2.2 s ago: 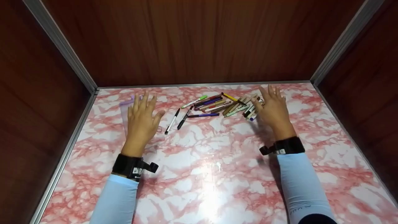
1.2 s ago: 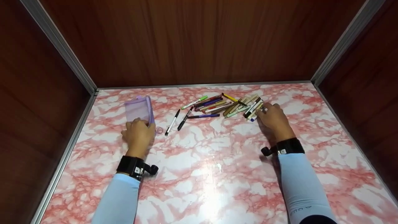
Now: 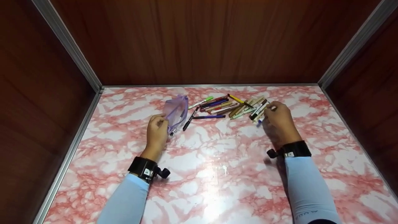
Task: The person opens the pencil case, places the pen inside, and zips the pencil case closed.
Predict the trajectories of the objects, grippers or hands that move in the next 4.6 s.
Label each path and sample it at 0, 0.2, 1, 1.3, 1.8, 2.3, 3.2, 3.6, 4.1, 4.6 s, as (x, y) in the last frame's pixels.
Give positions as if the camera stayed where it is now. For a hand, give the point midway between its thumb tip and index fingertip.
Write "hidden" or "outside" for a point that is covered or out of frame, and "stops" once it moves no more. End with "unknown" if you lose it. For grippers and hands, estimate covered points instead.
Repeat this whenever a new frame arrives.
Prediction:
white marker with purple cap: (263, 118) (255, 109) (189, 108) (177, 111) hidden hidden hidden hidden hidden hidden
right hand: (268, 108) (256, 101) (192, 102) (180, 105) (179, 106) (226, 100) (264, 104) (267, 107) stops

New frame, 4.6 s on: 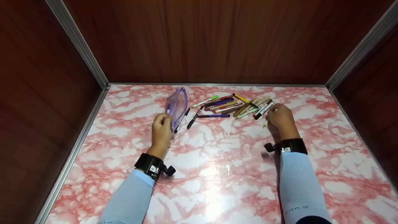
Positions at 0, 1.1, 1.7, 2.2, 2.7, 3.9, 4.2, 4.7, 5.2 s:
cream pen: (267, 121) (206, 102) (180, 112) hidden hidden hidden hidden hidden hidden
white marker with black cap: (264, 111) (264, 111) (264, 111) (264, 111) hidden (265, 117) (265, 116) (255, 104) (232, 98)
right hand: (272, 110) (214, 92) (187, 102) (206, 99) (252, 98) (269, 109) (271, 106) (261, 94) (234, 93)

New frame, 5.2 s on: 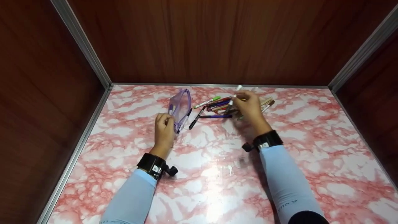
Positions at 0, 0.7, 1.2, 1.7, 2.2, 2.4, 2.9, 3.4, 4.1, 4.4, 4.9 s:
white marker with black cap: (234, 98) (188, 104) (181, 117) hidden hidden hidden hidden hidden hidden hidden hidden
right hand: (236, 94) (192, 101) (187, 110) (224, 101) (254, 100) (258, 101) (264, 103) (266, 105) (266, 111) (268, 110) (270, 101)

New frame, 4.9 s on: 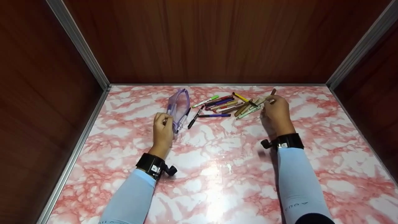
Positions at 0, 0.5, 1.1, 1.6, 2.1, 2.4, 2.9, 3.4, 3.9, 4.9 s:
white marker with brown cap: (268, 100) (255, 93) (216, 92) (186, 101) (174, 113) hidden hidden hidden hidden hidden
right hand: (268, 99) (255, 93) (217, 93) (188, 102) (186, 106) (212, 100) (250, 92) (255, 98) (253, 102) (253, 97)

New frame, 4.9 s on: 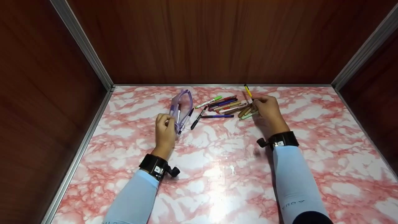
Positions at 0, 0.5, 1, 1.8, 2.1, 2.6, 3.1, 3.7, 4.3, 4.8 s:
yellow and black pen: (250, 95) (243, 91) (221, 95) (183, 107) (184, 103) hidden hidden hidden hidden hidden
right hand: (256, 97) (246, 93) (222, 102) (185, 112) (183, 110) (188, 110) (228, 100) (254, 107) (255, 111) (258, 113)

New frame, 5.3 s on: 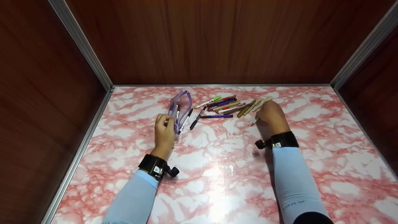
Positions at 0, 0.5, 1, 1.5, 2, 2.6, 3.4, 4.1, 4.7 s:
pale green pen: (256, 121) (256, 121) (249, 110) (230, 104) (203, 103) (178, 115) hidden hidden hidden
right hand: (262, 115) (264, 110) (256, 102) (236, 99) (207, 98) (185, 108) (218, 105) (261, 100) (261, 104)

